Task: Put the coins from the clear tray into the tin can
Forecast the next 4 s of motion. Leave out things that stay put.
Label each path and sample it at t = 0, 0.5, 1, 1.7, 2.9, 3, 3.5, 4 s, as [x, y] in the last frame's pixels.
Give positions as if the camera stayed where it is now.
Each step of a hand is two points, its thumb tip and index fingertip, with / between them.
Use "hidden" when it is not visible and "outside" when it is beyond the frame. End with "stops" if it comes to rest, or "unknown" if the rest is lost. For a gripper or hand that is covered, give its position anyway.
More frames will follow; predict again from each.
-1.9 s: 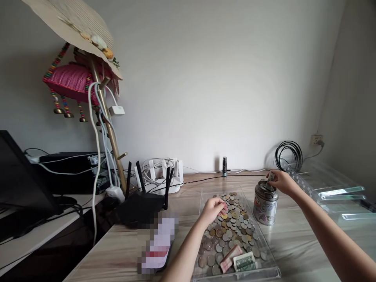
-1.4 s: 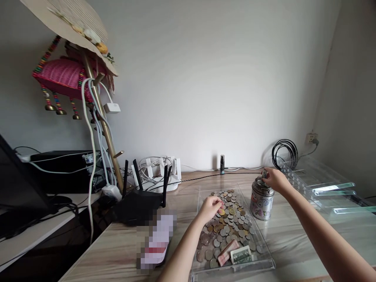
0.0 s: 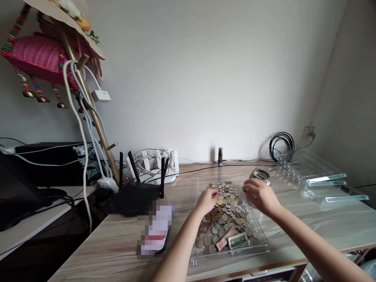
pink banknote: [226, 239] [218, 230] [221, 199] [225, 192] [263, 167] [260, 167] hidden hidden
right hand: [246, 191]/[242, 190] [223, 229]/[224, 227] [223, 199]/[223, 199] [226, 188]/[228, 193] [262, 172]/[264, 171] [261, 173]/[263, 171] [257, 168]/[256, 168] [262, 174]/[258, 170]

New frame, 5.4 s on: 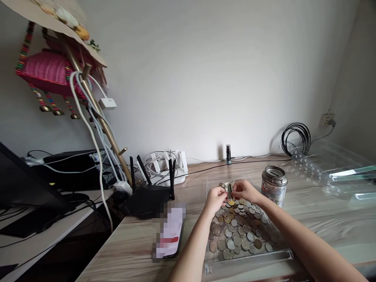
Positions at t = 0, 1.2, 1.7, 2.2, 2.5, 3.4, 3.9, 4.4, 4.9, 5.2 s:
green banknote: [228, 189] [231, 196] [232, 193] [232, 193] [233, 191] [271, 165] [269, 168] hidden hidden hidden
left hand: [228, 192]/[227, 193] [231, 190]/[232, 197] [231, 193]/[230, 195] [232, 192]/[233, 197] [232, 192]/[231, 194] [229, 191]/[229, 189] [230, 193]/[231, 192] [229, 193]/[230, 192] [228, 193]/[230, 192] [226, 199]/[230, 197]
right hand: [231, 192]/[233, 192] [234, 192]/[233, 192] [233, 194]/[235, 194] [234, 194]/[236, 196] [233, 195]/[234, 195] [276, 169]/[272, 168] [275, 171]/[271, 169] [275, 168]/[273, 157] [280, 173]/[276, 166] [247, 201]/[242, 199]

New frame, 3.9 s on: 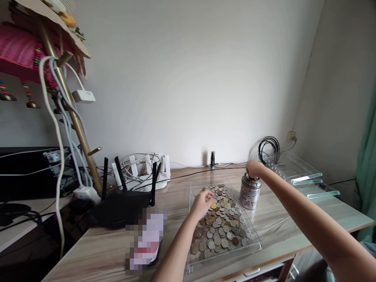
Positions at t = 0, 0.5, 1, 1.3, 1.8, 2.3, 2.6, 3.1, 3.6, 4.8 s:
handful of coins: hidden hidden hidden hidden hidden hidden hidden [211, 235] [213, 217] [222, 220]
left hand: [214, 197]/[215, 196] [213, 197]/[214, 197] [211, 197]/[214, 197] [209, 203]/[213, 201] [209, 202]/[213, 200] unknown
right hand: [253, 177]/[249, 175] [252, 174]/[252, 165] [257, 178]/[253, 172] [228, 204]/[224, 202] [217, 209]/[216, 205] [226, 218]/[219, 202] [230, 236]/[222, 215] [237, 245]/[233, 241] [225, 212]/[225, 211] [253, 176]/[254, 176]

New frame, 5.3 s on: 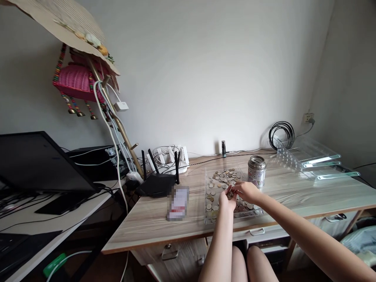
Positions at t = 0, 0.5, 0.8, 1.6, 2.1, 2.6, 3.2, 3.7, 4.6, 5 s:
left hand: [230, 189]/[230, 186] [228, 189]/[231, 186] [228, 189]/[231, 186] [231, 188]/[232, 189] [234, 185]/[235, 187] [235, 188]/[235, 191] [236, 183]/[239, 189] [236, 188]/[238, 188] stops
right hand: [238, 193]/[233, 192] [259, 159]/[258, 158] [257, 159]/[257, 160] [234, 193]/[233, 193] [235, 187]/[233, 186] [253, 160]/[251, 159] [239, 176]/[238, 177] [249, 161]/[247, 160] [237, 188]/[234, 187] [255, 157]/[254, 156]

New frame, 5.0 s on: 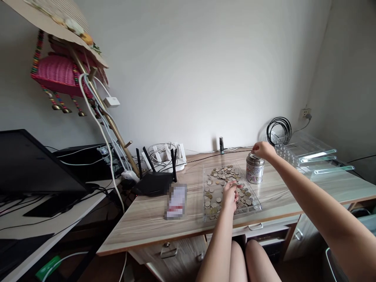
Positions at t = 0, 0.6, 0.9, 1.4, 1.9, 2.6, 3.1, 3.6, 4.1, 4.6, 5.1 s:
handful of coins: [234, 190] [230, 188] [230, 191] [230, 189] [222, 171] [224, 170] [220, 173] [223, 171] [221, 170] hidden hidden
left hand: [237, 186]/[236, 182] [230, 183]/[228, 178] [228, 184]/[229, 182] [231, 188]/[227, 184] [226, 166]/[228, 163] [221, 165]/[225, 166] [217, 163]/[223, 166] [220, 165]/[225, 166] [218, 162]/[226, 163] [224, 166]/[228, 168] [223, 167]/[225, 168]
right hand: [253, 153]/[252, 152] [235, 176]/[234, 178] [233, 176]/[234, 177] [256, 156]/[254, 155] [226, 166]/[227, 168] [247, 153]/[247, 151] [224, 169]/[224, 172] [254, 154]/[256, 155] [225, 170]/[224, 170] [251, 153]/[253, 154] [242, 153]/[242, 153]

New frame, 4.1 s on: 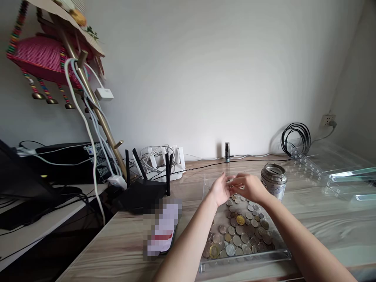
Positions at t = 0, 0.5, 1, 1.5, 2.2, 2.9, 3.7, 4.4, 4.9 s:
handful of coins: hidden hidden hidden [233, 221] [239, 210] [224, 184] [227, 186] stops
left hand: [226, 173]/[236, 176] [234, 180]/[238, 183] [232, 181]/[235, 182] [229, 181]/[232, 181] [236, 185]/[239, 189] [224, 180]/[227, 179] [229, 180]/[232, 182] [229, 176]/[234, 183] [230, 176]/[235, 182]
right hand: [236, 186]/[234, 186] [270, 165]/[272, 166] [261, 164]/[259, 164] [243, 241]/[231, 215] [242, 219]/[241, 214] [255, 163]/[254, 162] [273, 169]/[273, 167] [232, 183]/[235, 184] [250, 164]/[247, 164]

